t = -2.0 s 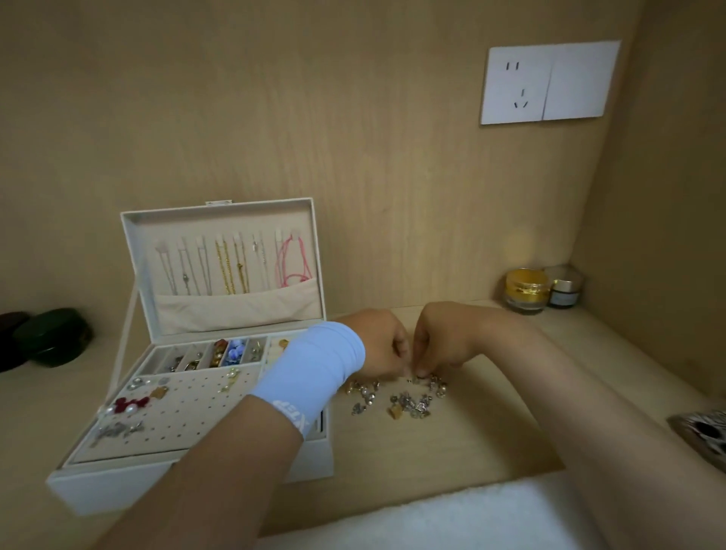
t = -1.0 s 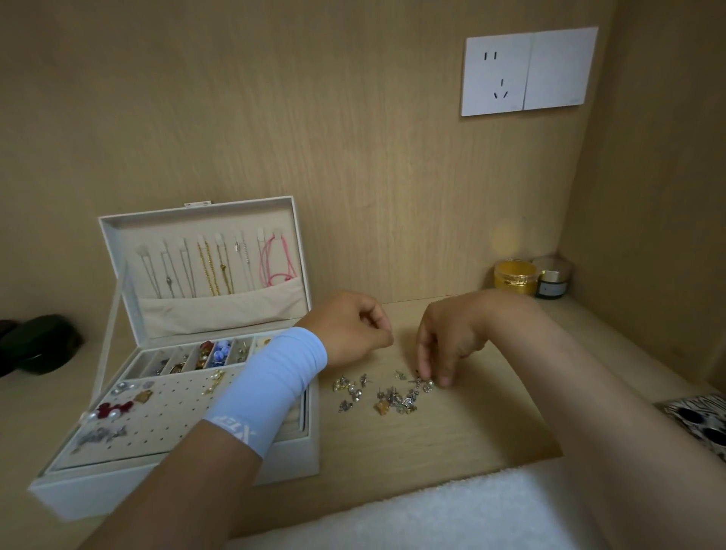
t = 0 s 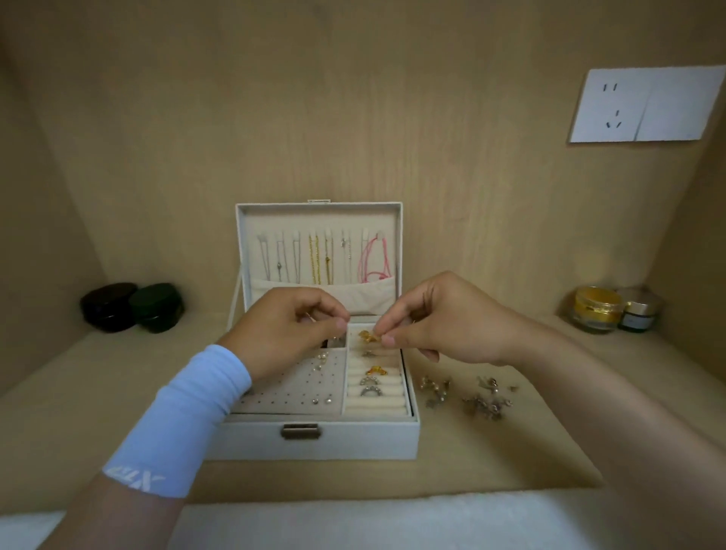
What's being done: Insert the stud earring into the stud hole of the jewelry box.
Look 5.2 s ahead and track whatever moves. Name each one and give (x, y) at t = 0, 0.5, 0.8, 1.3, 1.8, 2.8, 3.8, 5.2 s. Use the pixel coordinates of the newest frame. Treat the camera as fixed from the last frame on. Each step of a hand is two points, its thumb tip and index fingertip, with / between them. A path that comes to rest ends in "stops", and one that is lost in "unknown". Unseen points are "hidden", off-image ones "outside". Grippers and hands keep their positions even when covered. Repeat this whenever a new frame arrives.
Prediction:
small red stud earring: hidden hidden hidden hidden (315, 321) hidden (266, 350) (271, 371)
round pearl stud earring: (379, 339) (331, 382) (328, 387) stops
left hand: (345, 326)/(350, 322) (308, 319)/(315, 314) (310, 321)/(313, 317) (304, 328)/(317, 318) (304, 321)/(314, 321) (254, 301)/(268, 298) (254, 346)/(260, 343) (265, 353)/(273, 356)
right hand: (385, 343)/(380, 337) (328, 386)/(320, 378) (327, 389)/(317, 384) (326, 389)/(312, 384) (323, 320)/(310, 315) (262, 300)/(254, 296) (270, 349)/(265, 349) (280, 339)/(275, 348)

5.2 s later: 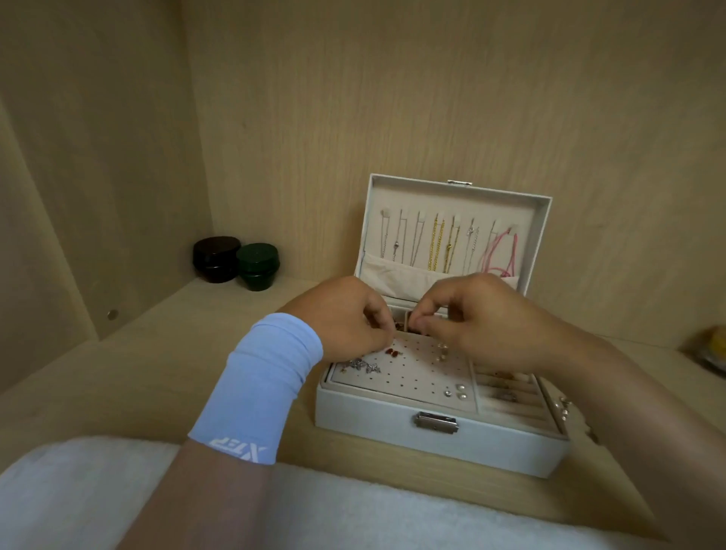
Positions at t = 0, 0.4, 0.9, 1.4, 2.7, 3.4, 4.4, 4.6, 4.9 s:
gold and pearl earring: hidden (546, 396) (546, 396) (546, 396) (546, 338) (438, 305) (464, 293) (469, 292) (462, 298)
left hand: (393, 332)/(400, 337) (530, 326)/(541, 329) (565, 378)/(551, 382) (586, 360)/(581, 350) (428, 300)/(423, 290) (422, 304)/(425, 299) (451, 289)/(459, 293) (460, 285)/(464, 291) (453, 296)/(459, 304)
right hand: (415, 322)/(409, 329) (580, 343)/(568, 339) (569, 407)/(556, 390) (582, 350)/(580, 348) (547, 335)/(534, 327) (442, 295)/(434, 293) (467, 293)/(460, 289) (469, 290)/(461, 284) (466, 294)/(462, 298)

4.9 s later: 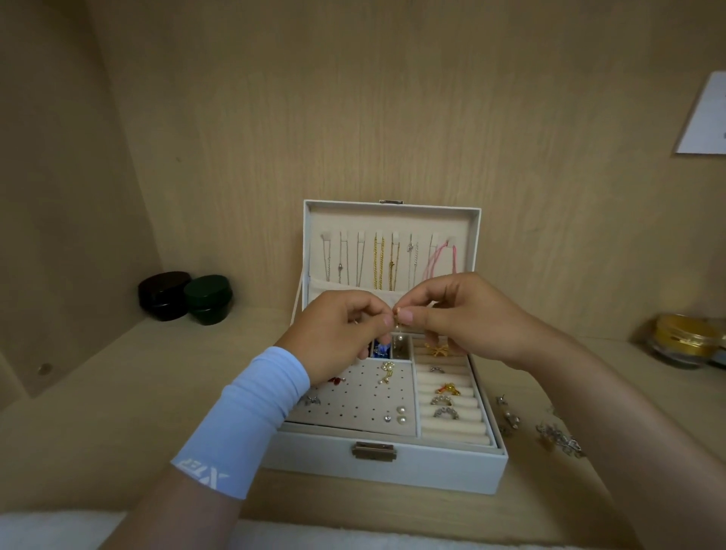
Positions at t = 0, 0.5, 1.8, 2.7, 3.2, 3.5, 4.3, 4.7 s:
silver crystal stud earring: hidden hidden hidden hidden (374, 335) (384, 318) (366, 315) (352, 316)
gold and pearl earring: (396, 319) (395, 323) (396, 361) (394, 365) stops
left hand: (390, 317)/(396, 325) (385, 311)/(391, 323) (387, 360)/(393, 356) (386, 360)/(392, 356) (371, 334)/(385, 318) (375, 319)/(380, 319) (359, 313)/(369, 317) (345, 322)/(353, 332)
right hand: (401, 314)/(399, 318) (401, 321)/(393, 315) (400, 357)/(394, 353) (401, 367)/(391, 362) (404, 323)/(393, 322) (386, 327)/(378, 309) (375, 308)/(369, 312) (356, 329)/(349, 309)

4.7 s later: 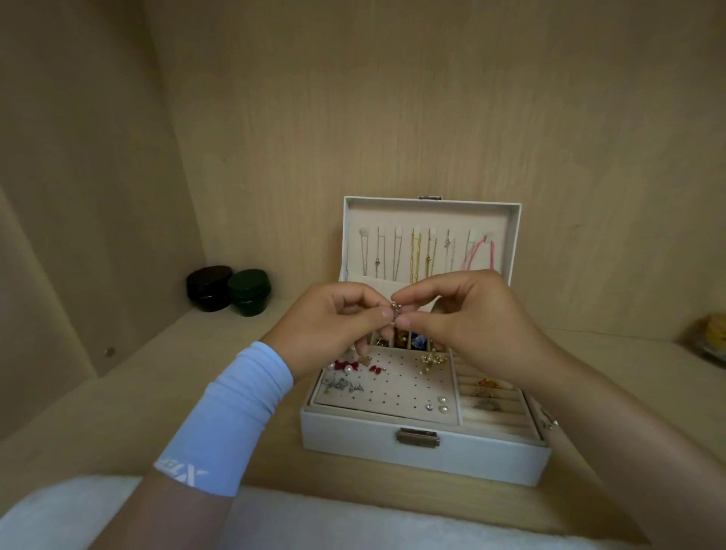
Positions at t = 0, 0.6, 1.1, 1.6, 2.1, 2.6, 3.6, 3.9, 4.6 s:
silver crystal stud earring: (395, 307) (366, 373) (367, 387) stops
small silver stud earring: hidden hidden hidden hidden (555, 398) (547, 399) (474, 357) (447, 341) (423, 331)
silver flower stud earring: hidden hidden hidden hidden (611, 414) (608, 412) (566, 351) (510, 361) (380, 385)
left hand: (389, 313)/(397, 322) (359, 375)/(366, 370) (361, 374)/(366, 377) (396, 345)/(403, 345) (568, 366)/(576, 368) (549, 391)/(553, 390) (516, 344)/(528, 351) (439, 334)/(448, 339) (381, 322)/(393, 325)
right hand: (399, 320)/(394, 301) (369, 384)/(369, 382) (374, 382)/(370, 391) (444, 312)/(438, 324) (602, 377)/(584, 372) (614, 414)/(604, 402) (568, 349)/(565, 354) (474, 349)/(468, 349) (380, 385)/(380, 386)

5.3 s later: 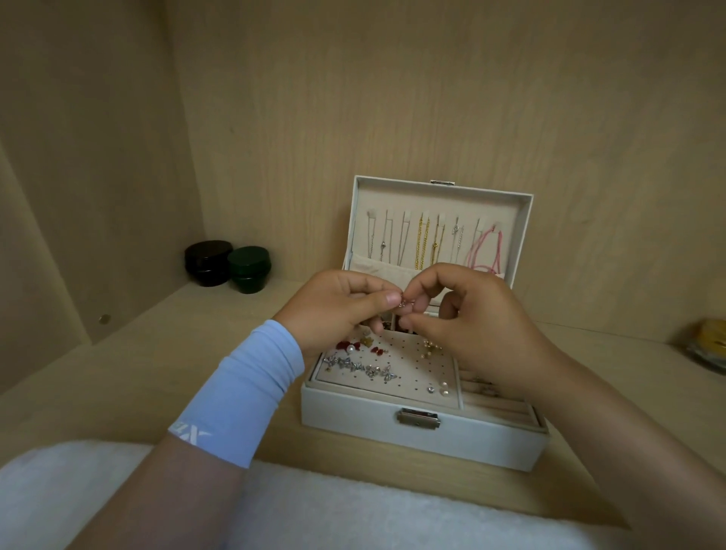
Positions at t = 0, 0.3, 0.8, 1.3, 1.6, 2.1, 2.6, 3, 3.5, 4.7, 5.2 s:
small silver stud earring: (406, 303) (406, 297) (404, 340) (395, 370) (394, 370) (400, 375) stops
silver double pearl earring: (546, 406) (546, 406) (546, 406) (546, 406) (546, 406) (546, 406) (546, 406) (538, 404) (535, 393) (462, 297) (394, 285)
dark silver stud earring: (541, 415) (541, 415) (541, 415) (541, 415) (541, 415) (541, 415) (541, 415) (541, 415) (541, 415) hidden (432, 355)
left hand: (397, 297)/(404, 299) (398, 299)/(409, 299) (396, 343)/(405, 338) (394, 371)/(394, 363) (395, 369)/(397, 357) (400, 337)/(405, 339) (568, 347)/(569, 349) (548, 367)/(537, 374) (541, 352)/(549, 348) (457, 291)/(467, 298) (386, 286)/(397, 282)
right hand: (402, 321)/(407, 305) (407, 307)/(409, 298) (409, 347)/(404, 342) (402, 372)/(400, 374) (400, 367)/(395, 372) (430, 330)/(425, 336) (589, 370)/(577, 365) (543, 399)/(537, 389) (541, 392)/(531, 387) (546, 362)/(537, 359) (436, 356)/(423, 351)

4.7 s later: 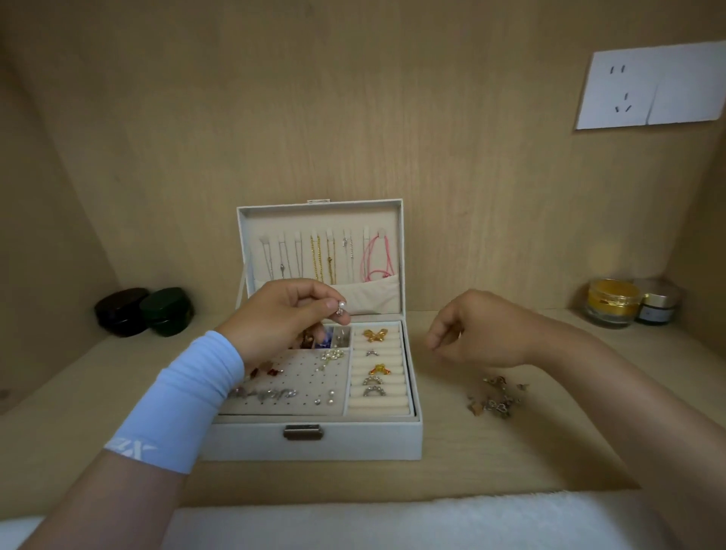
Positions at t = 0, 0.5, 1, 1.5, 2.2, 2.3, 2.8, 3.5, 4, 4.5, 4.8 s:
silver double pearl earring: (340, 307) (274, 308) (260, 300) (262, 295) (250, 301) (243, 300) (233, 296) (238, 350) (233, 360) (238, 361) hidden
left hand: (333, 303)/(344, 308) (266, 311)/(278, 305) (257, 303)/(262, 300) (259, 298)/(267, 297) (249, 301)/(262, 301) (244, 300)/(257, 304) (232, 296)/(236, 302) (226, 335)/(231, 327) (228, 345)/(237, 329) (228, 334)/(227, 320) (238, 355)/(245, 356)
right hand: (435, 352)/(426, 351) (326, 368)/(313, 365) (317, 358)/(303, 353) (259, 311)/(259, 294) (254, 301)/(244, 289) (248, 298)/(236, 289) (234, 295)/(235, 294) (238, 348)/(236, 348) (234, 359)/(236, 360) (246, 335)/(240, 339) (250, 342)/(240, 351)

